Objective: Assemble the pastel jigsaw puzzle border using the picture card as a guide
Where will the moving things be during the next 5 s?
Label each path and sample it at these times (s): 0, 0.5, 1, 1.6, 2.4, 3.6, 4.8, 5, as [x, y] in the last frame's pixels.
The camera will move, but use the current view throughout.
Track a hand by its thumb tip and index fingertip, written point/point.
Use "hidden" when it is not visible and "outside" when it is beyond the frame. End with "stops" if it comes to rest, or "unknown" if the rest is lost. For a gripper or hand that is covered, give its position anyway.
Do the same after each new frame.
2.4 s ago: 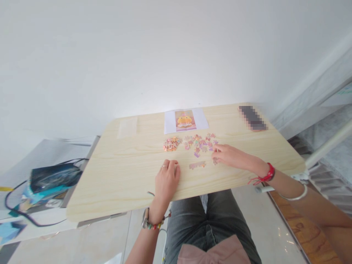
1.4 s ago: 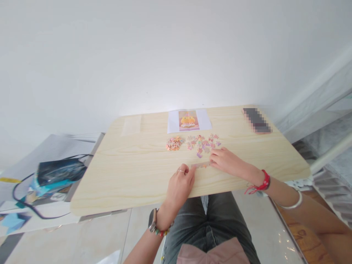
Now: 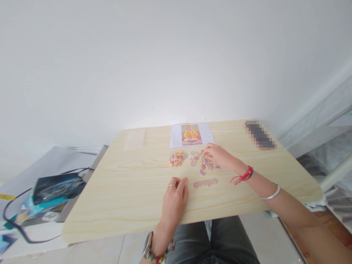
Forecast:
pastel jigsaw corner piece: hidden hidden [200, 154] [223, 176] [223, 177] [224, 178] [220, 179] [220, 179]
left hand: [184, 186]/[187, 180] [184, 186]/[188, 180] [184, 186]/[187, 180] [185, 186]/[187, 181] [185, 187]/[187, 181] [190, 187]/[192, 183] stops
right hand: [206, 156]/[204, 158] [205, 158]/[203, 160] [203, 159]/[204, 161] [223, 171]/[224, 174] [225, 178]/[225, 177] [225, 181]/[223, 180] [221, 180]/[220, 182] [221, 180]/[220, 182]

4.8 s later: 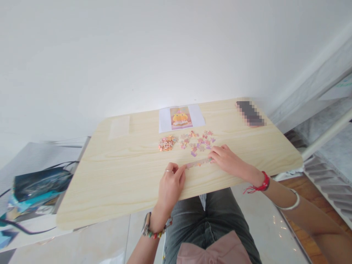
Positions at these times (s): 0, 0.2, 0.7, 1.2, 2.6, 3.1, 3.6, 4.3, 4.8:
left hand: [182, 171]/[186, 166] [183, 171]/[185, 166] [181, 170]/[184, 164] [180, 169]/[183, 162] [173, 162]/[176, 155] [174, 157]/[177, 153] stops
right hand: [211, 160]/[211, 161] [211, 160]/[211, 162] [210, 160]/[208, 161] [209, 158]/[206, 159] [214, 138]/[211, 142] [191, 137]/[189, 138] unknown

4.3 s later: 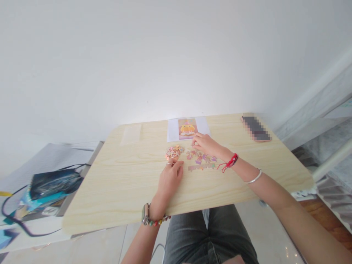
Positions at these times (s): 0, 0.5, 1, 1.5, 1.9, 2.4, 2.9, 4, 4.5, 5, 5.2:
mauve jigsaw edge piece: hidden hidden hidden hidden hidden hidden [207, 156] [215, 167] [202, 172] [197, 178] [197, 178]
left hand: [181, 167]/[184, 164] [180, 168]/[183, 164] [180, 168]/[183, 164] [180, 167]/[183, 164] [180, 167]/[183, 164] [180, 167]/[183, 164] [180, 168]/[184, 164] [181, 168]/[185, 164] [184, 172]/[187, 168] [189, 189]/[191, 190] [193, 192]/[195, 191]
right hand: [194, 146]/[193, 146] [207, 142]/[204, 142] [225, 147]/[220, 146] [214, 146]/[212, 146] [213, 146]/[212, 147] [208, 158]/[208, 161] [206, 154]/[206, 156] [216, 168]/[216, 170] [203, 172]/[204, 174] [201, 179]/[201, 180] [201, 181]/[199, 181]

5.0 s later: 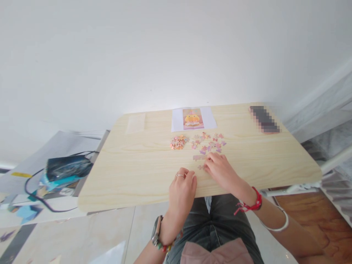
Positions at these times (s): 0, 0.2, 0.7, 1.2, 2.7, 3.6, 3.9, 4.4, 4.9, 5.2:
mauve jigsaw edge piece: [201, 167] [201, 167] [203, 169] [197, 166] [196, 161] stops
grey-green jigsaw edge piece: hidden hidden hidden hidden [212, 143] [209, 169] [209, 169] [213, 169] [217, 159] [216, 159]
left hand: [193, 177]/[195, 178] [197, 180]/[199, 179] [200, 176]/[199, 172] [195, 171]/[196, 167] [191, 162]/[194, 159] stops
right hand: [205, 168]/[205, 169] [204, 171]/[203, 170] [206, 169]/[201, 170] [200, 169]/[199, 168] [214, 141]/[211, 143] [210, 170]/[209, 168] [211, 171]/[213, 168] [216, 170]/[216, 171] [221, 160]/[221, 161] [220, 159]/[220, 161]

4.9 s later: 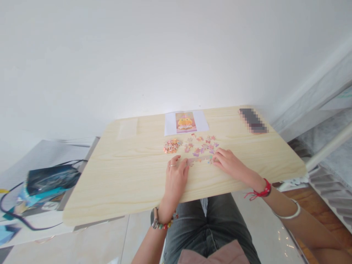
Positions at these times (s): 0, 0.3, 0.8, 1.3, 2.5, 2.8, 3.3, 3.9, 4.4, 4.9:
right hand: [214, 162]/[214, 163] [213, 161]/[214, 162] [212, 162]/[212, 166] [212, 161]/[210, 161] [183, 142]/[185, 141] [182, 144]/[184, 144] [189, 141]/[190, 142] [191, 142]/[192, 142] [195, 142]/[197, 142] [198, 144]/[200, 145]

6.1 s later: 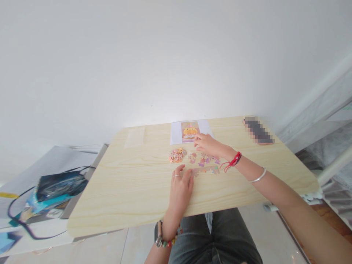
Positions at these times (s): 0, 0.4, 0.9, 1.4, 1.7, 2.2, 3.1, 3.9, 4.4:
pastel pink jigsaw edge piece: hidden [202, 150] [201, 168] [198, 183] [197, 183] [195, 179] stops
small pastel jigsaw piece: hidden hidden hidden hidden hidden hidden hidden [212, 157] [219, 177]
right hand: [197, 149]/[195, 149] [203, 157]/[204, 156] [203, 173]/[202, 169] [199, 185]/[200, 181] [199, 183]/[200, 183] [197, 178]/[198, 178] [198, 178]/[199, 181] [215, 158]/[214, 159] [221, 178]/[224, 180]

